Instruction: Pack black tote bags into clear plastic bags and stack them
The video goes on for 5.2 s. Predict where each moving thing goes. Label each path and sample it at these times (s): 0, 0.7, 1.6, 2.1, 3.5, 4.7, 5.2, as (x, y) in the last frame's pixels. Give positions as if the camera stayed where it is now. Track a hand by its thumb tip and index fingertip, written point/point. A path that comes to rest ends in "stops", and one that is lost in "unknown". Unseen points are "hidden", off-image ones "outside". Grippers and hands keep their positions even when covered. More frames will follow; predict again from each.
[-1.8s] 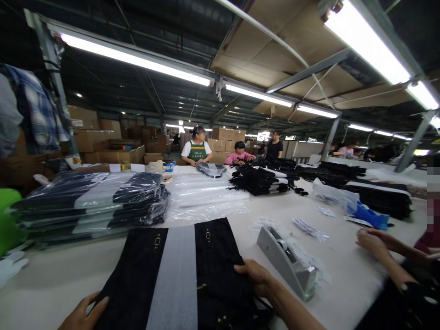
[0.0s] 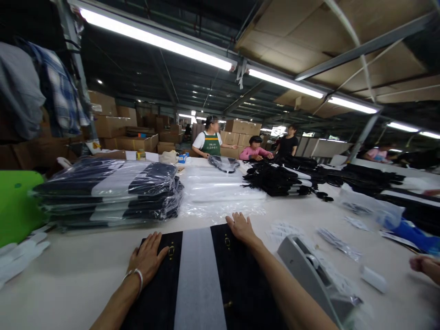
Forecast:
clear plastic bag: hidden hidden hidden hidden (216, 197) (293, 271) outside
left hand: (164, 247)/(159, 234) (166, 242)/(163, 237) (165, 231)/(160, 239) (167, 243)/(170, 233) (208, 200)/(208, 203) (260, 278)/(275, 247) unknown
right hand: (228, 222)/(230, 217) (234, 241)/(230, 232) (218, 234)/(220, 226) (218, 232)/(220, 224) (216, 233)/(219, 227) (291, 251)/(273, 241) (372, 273)/(353, 259)

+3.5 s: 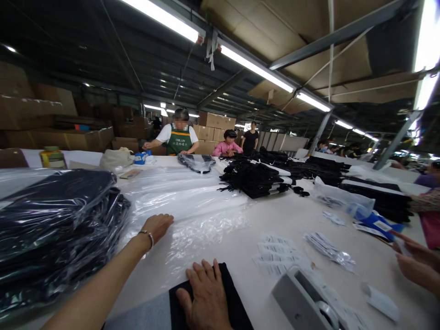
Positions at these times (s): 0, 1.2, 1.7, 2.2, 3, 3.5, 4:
black tote bag with white paper band: (172, 312) (172, 312) (172, 312) (172, 312) outside outside outside

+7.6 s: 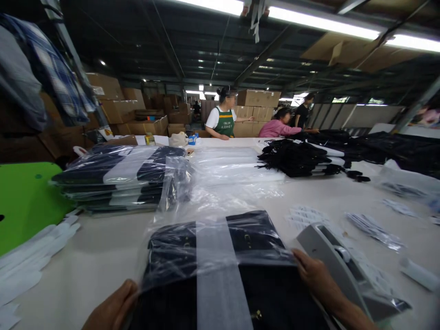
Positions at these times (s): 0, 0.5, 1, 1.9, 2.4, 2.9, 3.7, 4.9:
black tote bag with white paper band: (220, 280) (224, 270) (227, 261) (229, 254) (229, 254) (229, 254) (229, 254) (225, 247)
clear plastic bag: (217, 252) (221, 243) (225, 235) (226, 233) (226, 233) (226, 233) (227, 234) (223, 237)
white paper tag: hidden hidden outside (307, 329) outside (316, 304) hidden (262, 252)

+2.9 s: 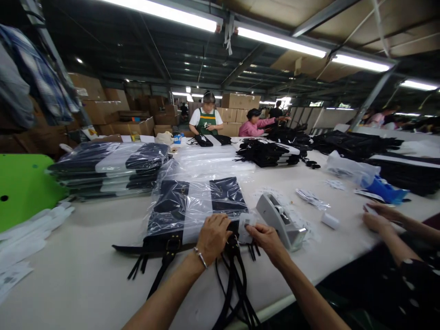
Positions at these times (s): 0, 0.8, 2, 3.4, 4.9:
white paper tag: (246, 227) hidden (225, 216) stops
left hand: (231, 232)/(234, 225) (215, 215)/(214, 218) (219, 247)/(225, 243) (227, 254)/(237, 249) (118, 235)/(125, 237)

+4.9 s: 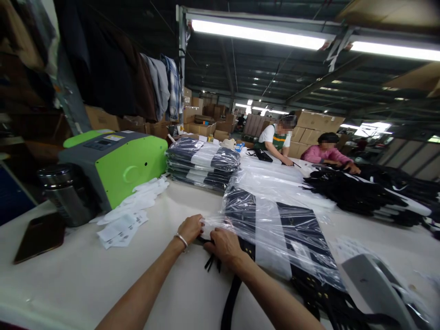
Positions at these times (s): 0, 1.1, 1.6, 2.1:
black tote bag with white paper band: (272, 238) hidden (275, 247) (271, 247)
clear plastic bag: (268, 229) hidden (262, 262) (255, 251)

